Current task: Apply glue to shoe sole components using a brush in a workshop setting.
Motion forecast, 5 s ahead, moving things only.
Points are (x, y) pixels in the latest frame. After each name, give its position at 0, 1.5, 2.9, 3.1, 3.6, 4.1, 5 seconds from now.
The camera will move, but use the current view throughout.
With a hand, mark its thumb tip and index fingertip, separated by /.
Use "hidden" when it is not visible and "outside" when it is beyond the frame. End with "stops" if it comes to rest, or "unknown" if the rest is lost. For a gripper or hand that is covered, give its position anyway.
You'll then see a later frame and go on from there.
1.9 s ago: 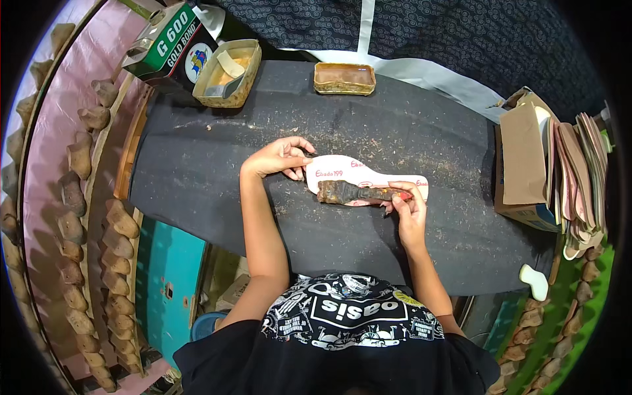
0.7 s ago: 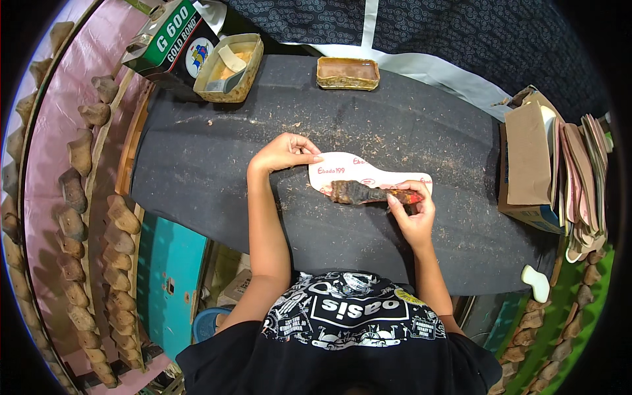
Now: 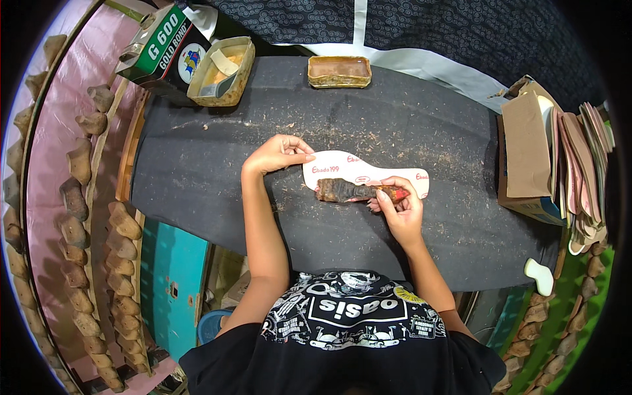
glue brush with red handle tip: (360, 193) (401, 189) (445, 193) (437, 191) (451, 192) (464, 193) (460, 199)
right hand: (381, 195)/(385, 183) (413, 183)/(420, 181) (459, 185)/(463, 187) (448, 183)/(454, 184) (467, 182)/(471, 184) (478, 184)/(482, 187) (473, 192)/(477, 195)

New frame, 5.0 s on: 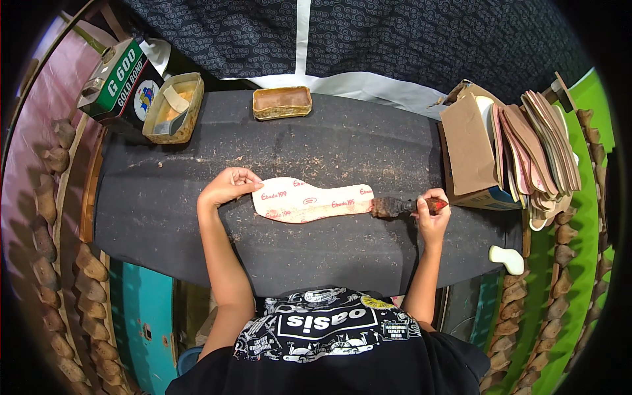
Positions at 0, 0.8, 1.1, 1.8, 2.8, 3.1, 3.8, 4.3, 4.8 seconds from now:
glue brush with red handle tip: (408, 206) (369, 124) (311, 75) (329, 71) (303, 193) (310, 189) (306, 187) (312, 178) (307, 177)
left hand: (259, 187)/(259, 185) (258, 180)/(258, 179) (256, 174)/(257, 172) (256, 175)/(258, 175) (260, 183)/(260, 182) stops
right hand: (420, 198)/(424, 199) (383, 115)/(389, 115) (314, 67)/(317, 63) (342, 59)/(344, 61) (323, 179)/(324, 178) (331, 177)/(333, 176) (326, 176)/(329, 175) (330, 167)/(331, 167) (330, 161)/(329, 162)

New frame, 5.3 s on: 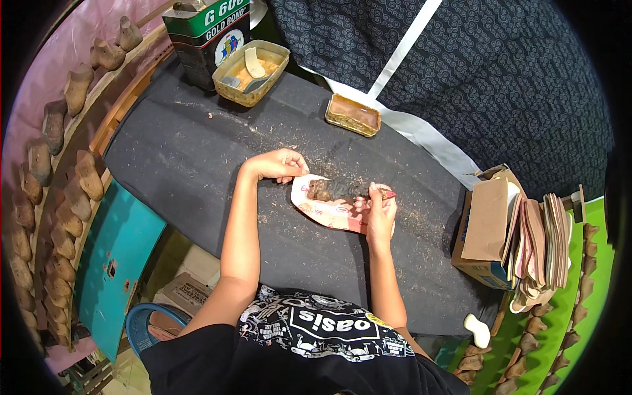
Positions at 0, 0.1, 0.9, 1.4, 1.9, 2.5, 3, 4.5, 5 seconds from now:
glue brush with red handle tip: (351, 192) (352, 189) (355, 184) (385, 202) (363, 200) (344, 199) (386, 220) (386, 213) (391, 217)
right hand: (374, 186)/(372, 187) (375, 183)/(373, 184) (379, 179)/(375, 180) (407, 196)/(404, 197) (383, 194)/(384, 194) (359, 191)/(360, 193) (402, 214)/(404, 216) (402, 206)/(404, 208) (412, 210)/(411, 214)

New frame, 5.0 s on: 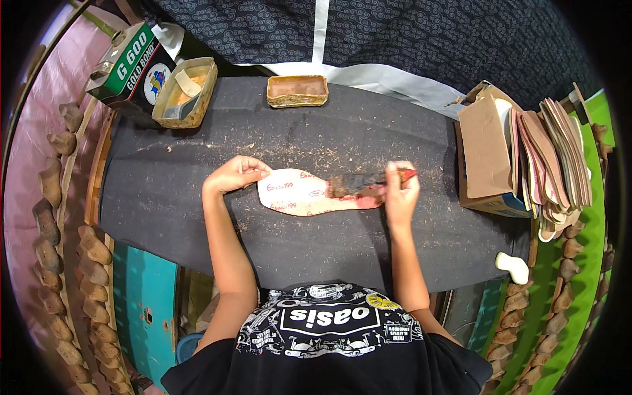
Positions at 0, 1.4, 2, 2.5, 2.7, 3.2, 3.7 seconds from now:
glue brush with red handle tip: (369, 181) (411, 181) (404, 187) (386, 189) (406, 190) (391, 191) (405, 191)
right hand: (390, 165)/(390, 171) (432, 169)/(431, 172) (426, 171)/(423, 176) (406, 175)/(405, 181) (427, 174)/(425, 179) (411, 175)/(408, 182) (431, 175)/(428, 181)

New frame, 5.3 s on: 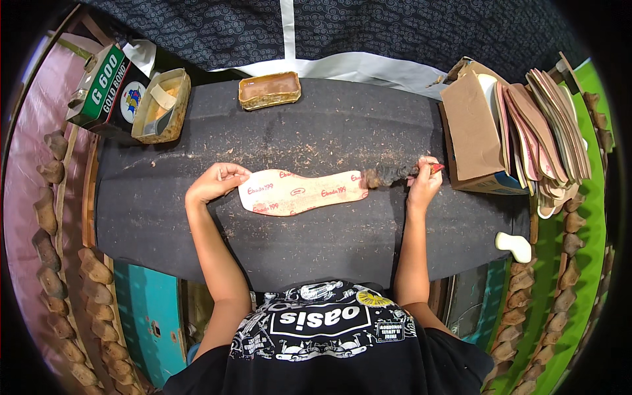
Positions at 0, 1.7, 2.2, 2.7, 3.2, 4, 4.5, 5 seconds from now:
glue brush with red handle tip: (401, 174) (401, 167) (400, 168) (398, 169) (399, 170) (406, 169) (398, 176) (387, 153)
right hand: (423, 157)/(420, 161) (426, 157)/(423, 160) (424, 156)/(421, 159) (420, 156)/(416, 160) (420, 157)/(416, 161) (426, 158)/(423, 161) (416, 156)/(414, 161) (431, 146)/(414, 148)

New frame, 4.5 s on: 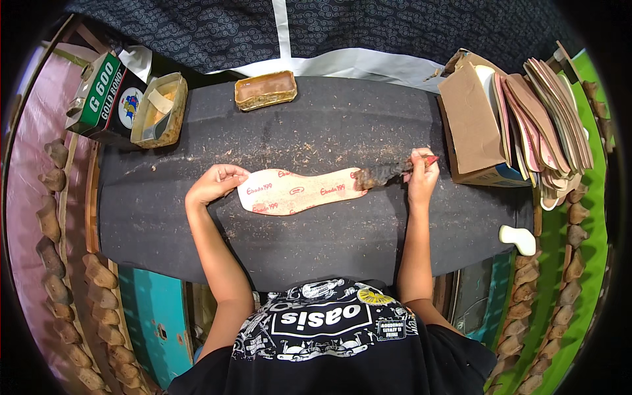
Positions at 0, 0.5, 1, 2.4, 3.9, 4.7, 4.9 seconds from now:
pale insole with red lettering: (301, 190) (301, 186) (290, 172) (286, 168) (219, 307) (238, 378) (235, 372)
glue brush with red handle tip: (397, 171) (384, 149) (303, 83) (296, 83) (280, 84) stops
left hand: (246, 179)/(250, 179) (246, 174)/(251, 174) (229, 154)/(234, 143) (226, 152)/(229, 141) (160, 303)/(154, 286) outside/(209, 394) outside
right hand: (415, 150)/(412, 156) (429, 140)/(412, 142) (338, 81)/(328, 85) (325, 76)/(315, 79) (166, 293)/(173, 293) (208, 383)/(211, 381) (204, 363)/(198, 352)

